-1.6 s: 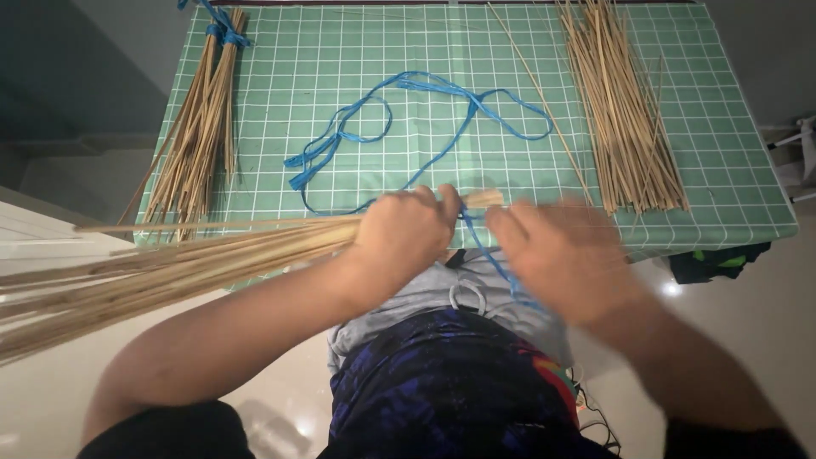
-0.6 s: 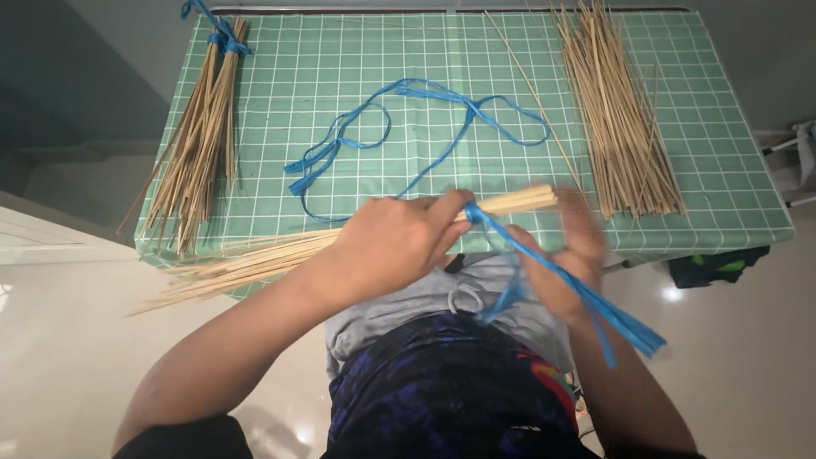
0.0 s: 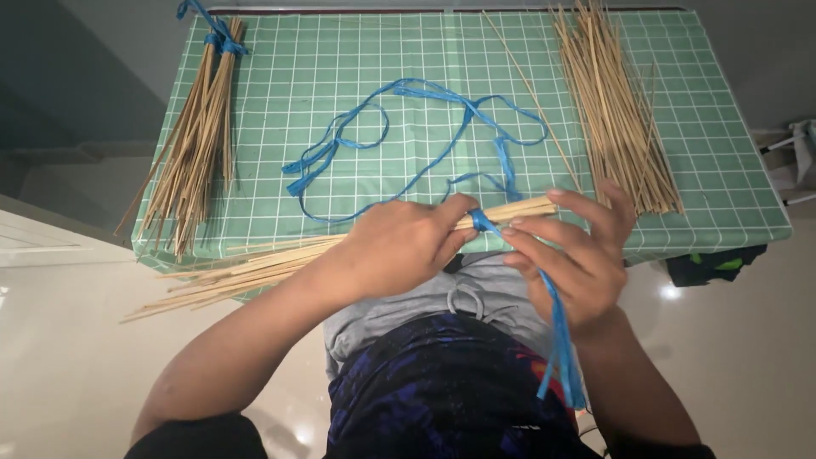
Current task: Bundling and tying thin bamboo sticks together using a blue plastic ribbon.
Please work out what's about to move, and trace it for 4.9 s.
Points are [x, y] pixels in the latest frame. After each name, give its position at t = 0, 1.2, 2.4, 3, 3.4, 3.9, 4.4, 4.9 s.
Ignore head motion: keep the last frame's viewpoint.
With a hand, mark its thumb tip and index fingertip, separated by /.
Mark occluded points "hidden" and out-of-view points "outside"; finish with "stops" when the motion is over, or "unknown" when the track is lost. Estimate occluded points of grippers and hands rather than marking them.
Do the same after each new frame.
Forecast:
bundle of thin bamboo sticks: [344, 249] [277, 254] [257, 258] [346, 242] [285, 248] [396, 270] [396, 281] [393, 281]
short blue plastic ribbon: [482, 222] [489, 253] [449, 211] [445, 178] [476, 247] [451, 167] [439, 168] [440, 171]
left hand: [468, 233]/[466, 214] [439, 249]/[446, 242] [422, 219]/[412, 219] [444, 198]/[419, 203] [446, 262]/[432, 263] [449, 170]/[458, 188] [434, 171]/[431, 163] [431, 173]/[430, 163]
right hand: [495, 259]/[499, 238] [500, 174]/[492, 175] [489, 252]/[494, 258] [467, 237]/[467, 243] [495, 218]/[496, 218] [480, 192]/[484, 209] [453, 175]/[448, 163] [445, 172]/[451, 163]

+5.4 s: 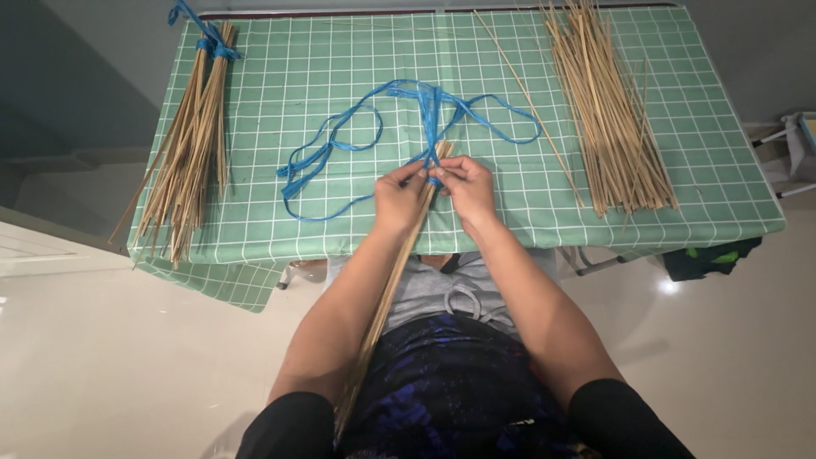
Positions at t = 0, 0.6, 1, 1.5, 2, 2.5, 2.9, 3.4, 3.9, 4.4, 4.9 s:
short blue plastic ribbon: [432, 166] [432, 168] [431, 171] [444, 178] [437, 186] stops
left hand: [423, 172]/[425, 162] [433, 170]/[430, 162] [443, 169]/[440, 169] [450, 180]/[448, 167] [440, 180]/[439, 179] [435, 174]/[445, 172] [431, 175]/[430, 171] [432, 176]/[435, 182] [429, 173]/[438, 166] [436, 169]/[442, 158] [429, 170]/[436, 159]
right hand: [435, 171]/[438, 163] [436, 171]/[434, 167] [433, 176]/[431, 176] [454, 160]/[450, 176] [451, 187]/[471, 129] [443, 192]/[441, 183] [446, 189]/[449, 191] [446, 196]/[447, 193] [450, 193]/[449, 192] [454, 199]/[453, 190] [465, 189]/[459, 178]

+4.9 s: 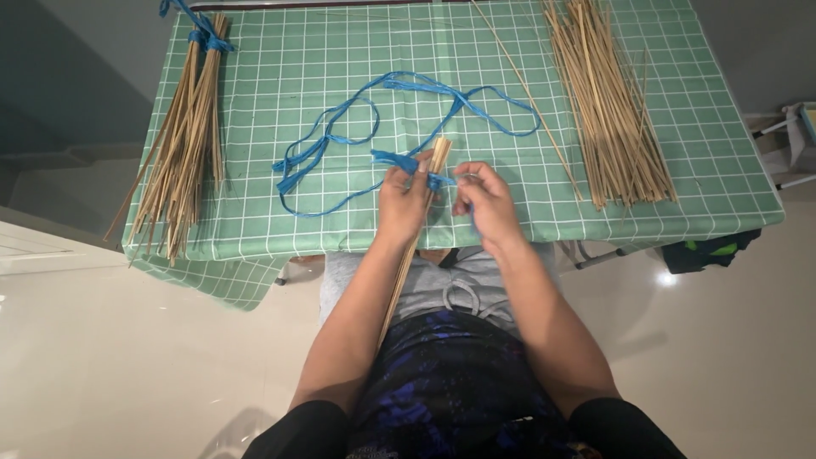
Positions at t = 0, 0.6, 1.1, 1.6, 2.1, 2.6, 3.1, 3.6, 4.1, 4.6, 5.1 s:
left hand: [425, 164]/[432, 153] [409, 160]/[421, 167] [414, 156]/[427, 155] [424, 158]/[432, 153] [438, 177]/[438, 169] [424, 174]/[427, 159] [438, 173]/[438, 166] [446, 177]/[444, 171] [449, 167]/[444, 174] [436, 175]/[444, 174] [438, 179]/[440, 189]
right hand: [461, 184]/[455, 172] [467, 197]/[461, 201] [470, 201]/[472, 213] [503, 160]/[448, 163] [449, 176]/[454, 167] [450, 176]/[454, 167] [451, 173]/[456, 167] [448, 177]/[441, 164] [452, 158]/[450, 156] [452, 163]/[450, 154] [454, 185]/[447, 179]

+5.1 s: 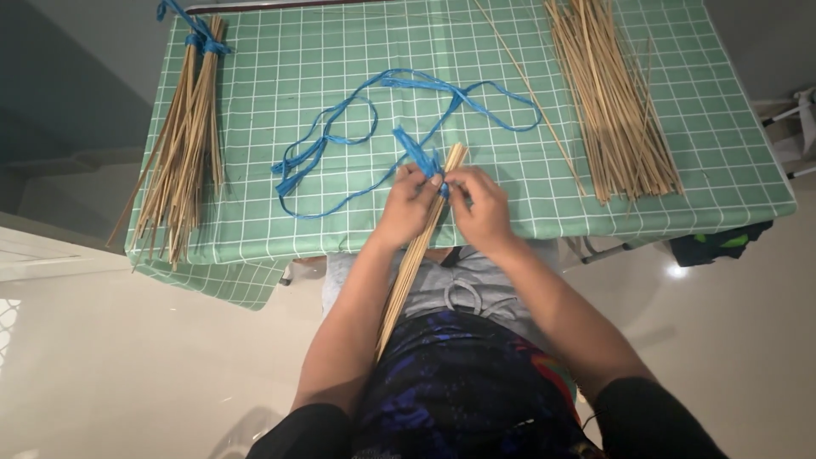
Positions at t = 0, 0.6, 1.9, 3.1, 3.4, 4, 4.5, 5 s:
bundle of thin bamboo sticks: [404, 278] [406, 280] [442, 239] [222, 140] [221, 136] [231, 142] stops
short blue plastic ribbon: [440, 181] [435, 182] [512, 159] [221, 39] [220, 47] [236, 44] stops
left hand: [437, 179]/[439, 189] [421, 170]/[423, 170] [455, 272]/[446, 251] [234, 162]/[219, 151] [245, 161]/[205, 119] [449, 262]/[455, 256] outside [526, 335]/[538, 331]
right hand: [453, 184]/[445, 178] [446, 187]/[446, 186] [500, 166]/[573, 122] [494, 280]/[484, 262] [494, 277]/[487, 258] [490, 257]/[481, 242] [445, 155]/[420, 133] [437, 135]/[409, 111]

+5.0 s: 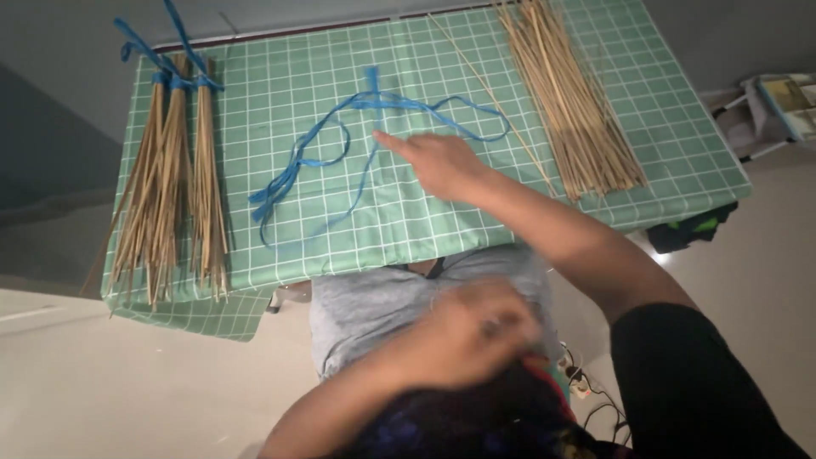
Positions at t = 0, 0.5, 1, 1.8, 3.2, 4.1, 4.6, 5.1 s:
bunch of thin bamboo sticks: hidden [564, 103] [559, 99] [564, 88] [597, 55] [420, 85] [417, 86] [411, 83]
left hand: [516, 339]/[527, 333] [331, 231]/[329, 231] [348, 228]/[341, 221] [348, 232]/[337, 223] [350, 231]/[337, 220] [468, 151]/[426, 86] [462, 121]/[446, 95] [436, 103]/[445, 89]
right hand: [412, 153]/[383, 133] [566, 133]/[593, 120] [558, 134]/[579, 123] [573, 120]/[592, 100] [572, 87]/[597, 48] [413, 142]/[425, 128] [410, 154]/[420, 127] [416, 170]/[422, 138]

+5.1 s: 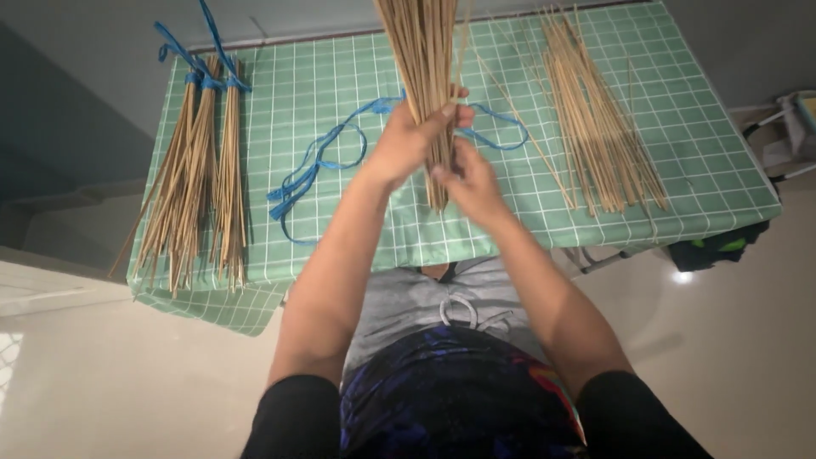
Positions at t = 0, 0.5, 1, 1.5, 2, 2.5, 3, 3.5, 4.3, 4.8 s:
bunch of thin bamboo sticks: [428, 89] [429, 98] [423, 96] [393, 88] [402, 107] [419, 114] [365, 116] [382, 123] [380, 147] [382, 150]
small bunch of thin bamboo sticks: hidden hidden hidden [479, 85] [507, 85] [502, 84] [560, 91] [507, 99] [597, 114] [592, 118]
left hand: [452, 109]/[462, 95] [449, 105]/[463, 94] [443, 104]/[459, 96] [419, 87]/[435, 81] [427, 106]/[439, 111] [446, 122]/[448, 125] [396, 106]/[412, 117] [423, 144]/[426, 146] [415, 179]/[421, 198] [412, 184]/[424, 201]
right hand: [430, 175]/[437, 143] [440, 155]/[448, 166] [444, 147]/[443, 143] [461, 125]/[453, 132] [503, 102]/[488, 101] [482, 104]/[472, 122] [512, 97]/[512, 103] [474, 141]/[469, 160] [614, 160]/[629, 142] [606, 146]/[624, 138]

